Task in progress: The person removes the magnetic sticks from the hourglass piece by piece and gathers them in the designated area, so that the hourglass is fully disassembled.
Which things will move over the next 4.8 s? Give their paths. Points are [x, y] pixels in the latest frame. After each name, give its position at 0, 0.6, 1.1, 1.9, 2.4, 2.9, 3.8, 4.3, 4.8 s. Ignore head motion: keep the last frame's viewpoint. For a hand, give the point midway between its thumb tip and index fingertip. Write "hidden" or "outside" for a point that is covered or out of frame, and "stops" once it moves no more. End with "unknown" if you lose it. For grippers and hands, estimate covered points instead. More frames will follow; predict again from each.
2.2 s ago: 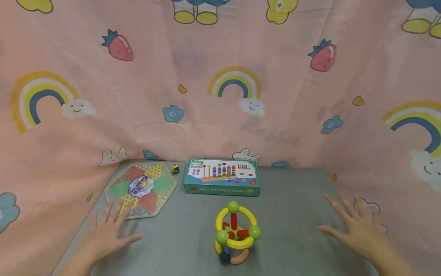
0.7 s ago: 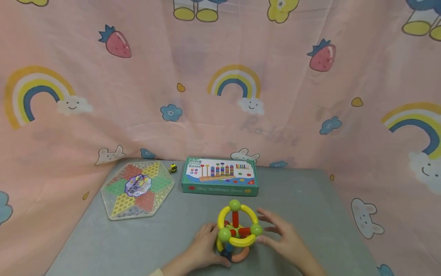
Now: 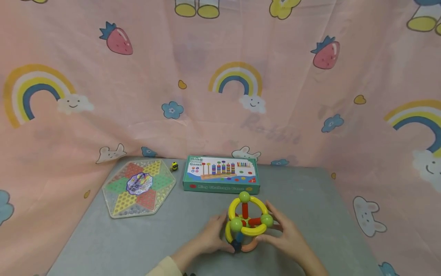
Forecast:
yellow curved magnetic stick: [232, 208] [233, 208] [233, 208] [232, 207] [230, 211] [227, 210] [206, 212] [193, 219] [175, 223]
left hand: [238, 226] [238, 203] [242, 203] [241, 207] [244, 199] [244, 198] [215, 203] [203, 215] [183, 219]

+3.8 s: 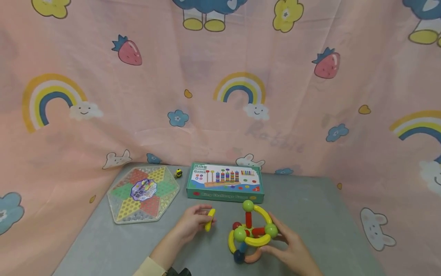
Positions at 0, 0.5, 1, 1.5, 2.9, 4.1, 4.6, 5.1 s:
yellow curved magnetic stick: [209, 219] [196, 225] [177, 229] [172, 228] [168, 232] stops
left hand: [219, 210] [206, 222] [186, 225] [181, 227] [212, 223] [255, 236] stops
right hand: [268, 225] [268, 224] [267, 225] [268, 225] [271, 223] [272, 215] stops

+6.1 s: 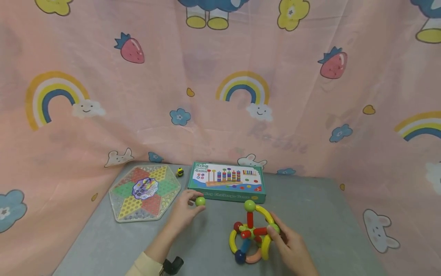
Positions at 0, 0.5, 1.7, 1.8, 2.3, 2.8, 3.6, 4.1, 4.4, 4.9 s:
green magnetic ball: [200, 202] [186, 204] [184, 208] stops
yellow curved magnetic stick: [265, 248] [265, 248] [265, 248] [265, 248] [266, 243] [264, 241] [248, 240] [222, 220] [220, 220] [191, 219]
left hand: [211, 200] [195, 203] [254, 231] [263, 240] [276, 241] [273, 243] [258, 227] [235, 215] [231, 218] [204, 219]

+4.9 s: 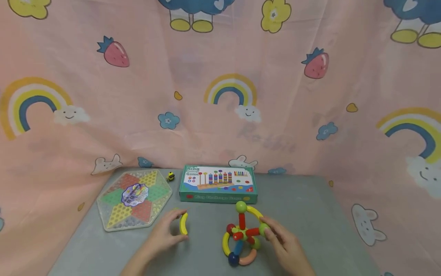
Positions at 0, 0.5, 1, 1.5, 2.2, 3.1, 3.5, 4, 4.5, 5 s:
yellow curved magnetic stick: [183, 224] [170, 234] [165, 238] stops
green magnetic ball: [264, 229] [264, 229] [264, 229] [264, 229] [264, 230] [253, 245] stops
yellow curved magnetic stick: [255, 212] [255, 212] [255, 212] [255, 212] [256, 213] [264, 230] stops
left hand: [196, 222] [183, 232] [179, 237] [204, 227] [239, 243] [238, 236] [233, 223] [256, 238] [267, 245] [263, 245]

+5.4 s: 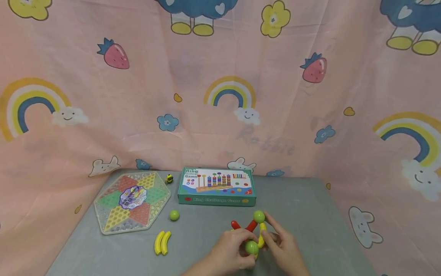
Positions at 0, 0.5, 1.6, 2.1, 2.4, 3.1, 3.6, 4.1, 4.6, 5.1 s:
magnetic stick hourglass: [247, 232] [246, 232] [244, 238] [244, 238] [244, 238] [244, 238] [245, 238] [240, 237] stops
green magnetic ball: [252, 248] [248, 248] [185, 208] [184, 212] stops
yellow curved magnetic stick: [262, 236] [262, 236] [262, 236] [262, 236] [262, 236] [262, 236] [262, 236] [264, 241] [256, 247] [254, 248]
left hand: [262, 249] [261, 250] [195, 207] [193, 211] [193, 212] [211, 219] [236, 247] [233, 234] [234, 223] [225, 214]

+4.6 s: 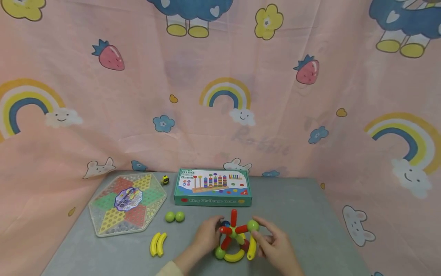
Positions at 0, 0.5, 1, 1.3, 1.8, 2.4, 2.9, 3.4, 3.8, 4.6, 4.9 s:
yellow curved magnetic stick: [252, 247] [250, 247] [249, 247] [247, 247] [243, 245] [223, 235] [201, 225] [192, 246] [193, 244] [168, 241] [166, 242]
left hand: [230, 223] [221, 215] [252, 241] [253, 249] [247, 245] [225, 225] [203, 217] [199, 234] [205, 244] [181, 242] [182, 241]

